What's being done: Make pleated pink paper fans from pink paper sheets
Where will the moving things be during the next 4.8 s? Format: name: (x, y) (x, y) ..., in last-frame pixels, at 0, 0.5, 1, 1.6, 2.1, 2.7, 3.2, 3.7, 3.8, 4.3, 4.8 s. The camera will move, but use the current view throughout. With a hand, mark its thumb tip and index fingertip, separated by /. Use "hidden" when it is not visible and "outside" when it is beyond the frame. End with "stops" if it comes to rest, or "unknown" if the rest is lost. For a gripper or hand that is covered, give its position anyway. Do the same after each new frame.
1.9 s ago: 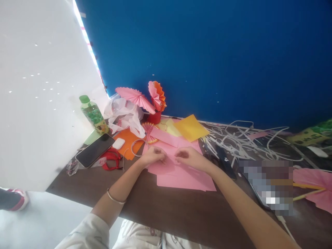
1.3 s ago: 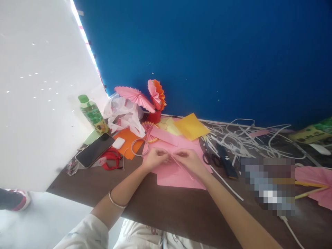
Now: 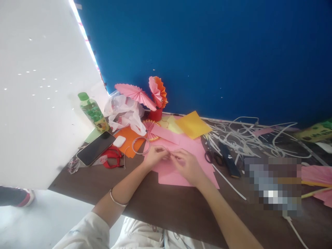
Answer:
narrow pink paper strip: (175, 160) (181, 187) (181, 186) (182, 175) (181, 172) (180, 171) (180, 173) (175, 167) (174, 164) (176, 159) (176, 158)
left hand: (170, 152)/(169, 154) (177, 164)/(174, 166) (175, 162)/(175, 165) (174, 153)/(172, 156) (175, 158)/(173, 155) (174, 157)/(174, 157) (176, 155)/(173, 159) (171, 149)/(170, 154) (170, 147)/(170, 152) (177, 159)/(176, 159) (176, 158)/(177, 161)
right hand: (173, 155)/(168, 156) (175, 161)/(172, 160) (173, 158)/(173, 158) (177, 163)/(175, 165) (177, 162)/(174, 162) (174, 162)/(172, 162) (174, 163)/(173, 165) (173, 161)/(171, 162) (174, 163)/(171, 162) (177, 161)/(175, 159) (176, 161)/(175, 160)

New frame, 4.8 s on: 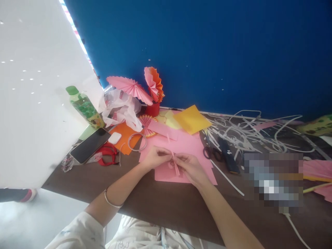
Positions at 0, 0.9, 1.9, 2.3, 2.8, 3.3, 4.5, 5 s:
narrow pink paper strip: (173, 154) (168, 149) (170, 144) (167, 145) (167, 145) (166, 147) (166, 152) (164, 148)
left hand: (173, 155)/(174, 157) (170, 147)/(170, 154) (175, 156)/(175, 157) (175, 154)/(173, 159) (172, 149)/(171, 153) (170, 146)/(169, 149) (168, 143)/(170, 145) (157, 134)/(159, 136)
right hand: (173, 158)/(172, 157) (173, 159)/(170, 160) (175, 159)/(173, 158) (174, 159)/(172, 159) (173, 159)/(174, 163) (172, 158)/(175, 165) (174, 157)/(176, 166) (172, 160)/(172, 168)

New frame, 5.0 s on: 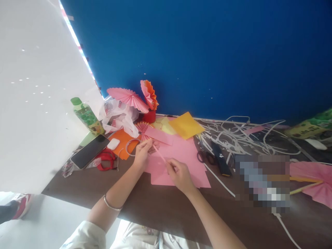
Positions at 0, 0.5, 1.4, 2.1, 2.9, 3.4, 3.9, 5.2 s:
narrow pink paper strip: (158, 152) (156, 151) (190, 139) (165, 158) (159, 135) hidden hidden hidden
small pink paper rectangle: (159, 136) (159, 136) (159, 136) (159, 136) (159, 136) (161, 147) (162, 152) (170, 147)
bright yellow paper sheet: (187, 126) (187, 126) (187, 126) (187, 126) (187, 126) (187, 126) (186, 126) (170, 128)
left hand: (151, 139)/(154, 141) (145, 136)/(148, 137) (150, 141)/(156, 142) (155, 144)/(157, 147) (154, 148)/(148, 155) unknown
right hand: (166, 162)/(166, 170) (167, 163)/(166, 169) (186, 151)/(184, 153) (174, 163)/(172, 167) (167, 140)/(163, 136) (184, 154)/(181, 144) (204, 135)/(197, 136) (181, 157)/(174, 156)

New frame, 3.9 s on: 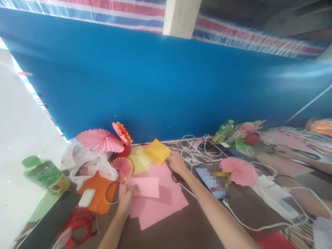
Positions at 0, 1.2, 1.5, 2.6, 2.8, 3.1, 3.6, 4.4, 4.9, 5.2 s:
small pink paper rectangle: (144, 187) (150, 179) (151, 181) (149, 176) stops
bright yellow paper sheet: (157, 151) (144, 156) stops
left hand: (135, 185)/(134, 177) (139, 185)/(135, 173) (148, 194)/(151, 187) (148, 194)/(146, 183) (149, 197)/(147, 184) (149, 199)/(146, 187) (148, 199)/(147, 185) stops
right hand: (171, 158)/(167, 159) (160, 185)/(155, 186) (161, 188)/(157, 184) (158, 188)/(154, 184) (157, 192)/(152, 185) (158, 190)/(153, 185) (159, 183)/(157, 178) (160, 181)/(156, 179) (161, 189)/(155, 185) (159, 191)/(154, 184)

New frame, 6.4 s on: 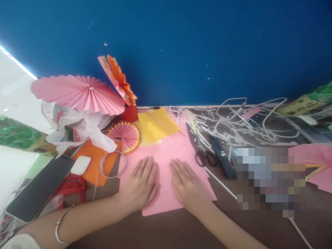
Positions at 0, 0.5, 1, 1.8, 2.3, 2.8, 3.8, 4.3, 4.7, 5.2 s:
small pink paper rectangle: (163, 157) (163, 157) (164, 161) (163, 164) (163, 164) (163, 164) (157, 166) (162, 167) (166, 167) (160, 161)
left hand: (157, 184)/(157, 164) (157, 184)/(157, 164) (149, 177)/(158, 174) (147, 181)/(156, 174) (147, 180)/(156, 174) (146, 181)/(155, 174) (156, 194)/(157, 169) (155, 197)/(155, 170) (156, 196)/(154, 170) (148, 184)/(147, 165)
right hand: (178, 177)/(169, 164) (178, 172)/(170, 166) (180, 174)/(172, 172) (180, 177)/(171, 174) (183, 175)/(173, 171) (184, 176)/(171, 169) (167, 179)/(160, 164) (175, 178)/(171, 162) (190, 173)/(189, 157) (183, 169)/(174, 167)

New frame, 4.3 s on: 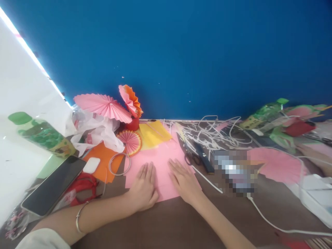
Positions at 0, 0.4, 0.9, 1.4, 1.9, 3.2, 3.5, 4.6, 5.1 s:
small pink paper rectangle: (161, 165) (163, 165) (159, 160) (160, 157) (158, 156) (159, 156) (159, 157) stops
left hand: (156, 189)/(155, 168) (157, 189)/(154, 168) (150, 179)/(149, 164) (148, 166)/(150, 165) (147, 158)/(145, 162) (149, 161)/(150, 159) (150, 159)/(149, 162) (152, 157)/(152, 159) (155, 159)/(153, 159)
right hand: (171, 173)/(167, 162) (182, 168)/(180, 157) (177, 166)/(170, 166) (173, 164)/(172, 167) (170, 157)/(173, 162) (169, 157)/(170, 159) (167, 162)/(166, 161) (170, 161)/(168, 163) (165, 166)/(164, 167)

